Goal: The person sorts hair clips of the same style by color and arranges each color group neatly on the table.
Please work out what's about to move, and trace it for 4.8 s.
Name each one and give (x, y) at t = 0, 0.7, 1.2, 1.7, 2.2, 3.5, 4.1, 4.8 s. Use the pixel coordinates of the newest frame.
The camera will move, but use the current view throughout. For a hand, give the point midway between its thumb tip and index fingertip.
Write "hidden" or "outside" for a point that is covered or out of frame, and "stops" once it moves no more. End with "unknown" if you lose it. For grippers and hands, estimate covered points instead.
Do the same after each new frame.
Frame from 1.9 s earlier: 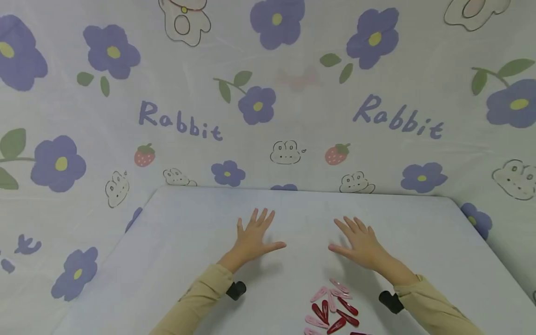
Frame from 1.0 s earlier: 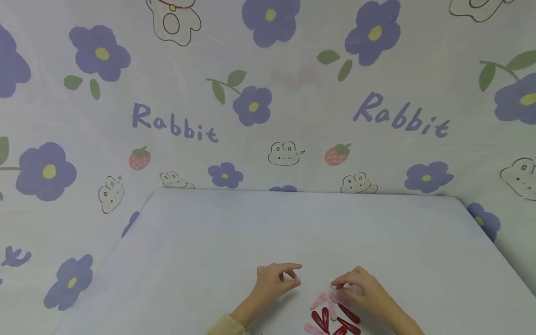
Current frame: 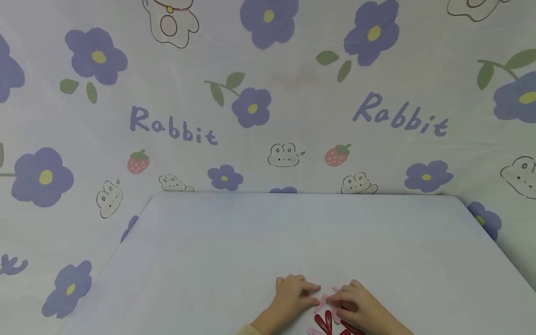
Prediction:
pink hair clip: (320, 303) (322, 303) (321, 300) (315, 295) (273, 267) (225, 230) (223, 227) (220, 224)
pink hair clip: (335, 314) (333, 312) (330, 309) (326, 310) (326, 311) (326, 309) (327, 309) (327, 301)
left hand: (321, 283) (321, 285) (321, 282) (316, 275) (278, 251) (235, 221) (233, 219) (230, 222)

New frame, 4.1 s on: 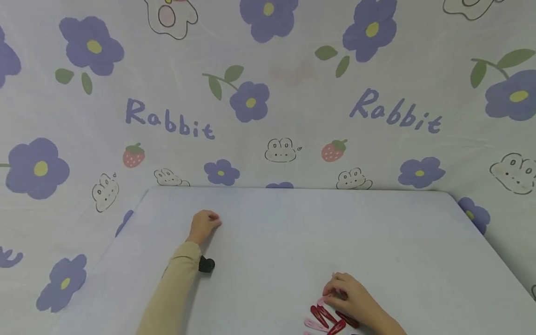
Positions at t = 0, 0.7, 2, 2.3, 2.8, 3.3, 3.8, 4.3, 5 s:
pink hair clip: (322, 301) (323, 293) (298, 243) (292, 237) (273, 223) (252, 219) (243, 223) (231, 222) (228, 223)
right hand: (323, 285) (325, 282) (299, 237) (293, 230) (276, 220) (257, 215) (250, 216) (240, 214) (235, 215)

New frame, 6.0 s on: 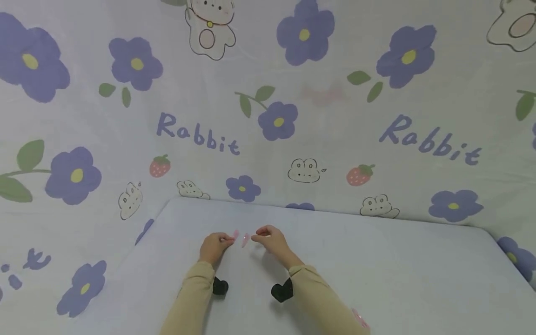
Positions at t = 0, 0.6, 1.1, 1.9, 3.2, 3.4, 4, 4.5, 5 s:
pink hair clip: (359, 317) (359, 317) (359, 317) (359, 317) (365, 311) (367, 309) (369, 316) (372, 311) (372, 306)
right hand: (260, 230) (287, 230) (323, 248) (362, 289) (363, 301) (363, 300) (365, 297) (367, 293) (369, 292)

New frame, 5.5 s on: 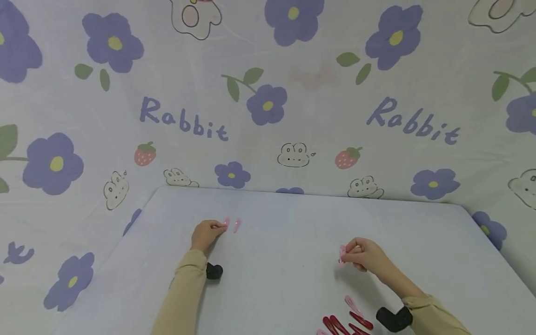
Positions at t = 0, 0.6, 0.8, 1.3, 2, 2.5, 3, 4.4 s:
pink hair clip: (343, 255) (309, 219) (306, 211) (288, 214) (277, 219) (259, 223) (251, 223) (249, 225)
right hand: (341, 246) (310, 211) (307, 205) (292, 208) (281, 213) (265, 217) (257, 219) (256, 225)

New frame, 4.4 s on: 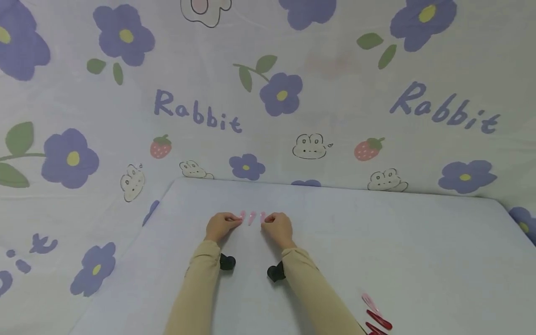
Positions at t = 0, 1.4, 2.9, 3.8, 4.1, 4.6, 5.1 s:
pink hair clip: (370, 302) (370, 302) (370, 302) (368, 294) (367, 292) (368, 290) (358, 278)
right hand: (270, 219) (286, 232) (366, 271) (363, 278) (361, 281) (361, 275) (353, 262)

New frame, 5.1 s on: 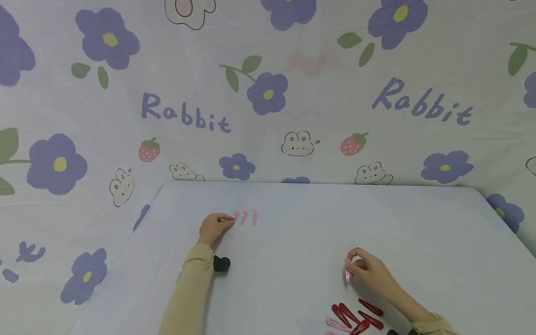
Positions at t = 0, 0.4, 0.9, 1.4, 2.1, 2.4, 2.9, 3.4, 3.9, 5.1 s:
pink hair clip: (348, 269) (341, 261) (329, 248) (321, 237) (304, 224) (297, 220) (284, 218) (272, 213) (267, 214) (267, 216)
right hand: (343, 254) (337, 249) (326, 238) (319, 227) (303, 217) (298, 213) (286, 210) (275, 206) (271, 208) (271, 208)

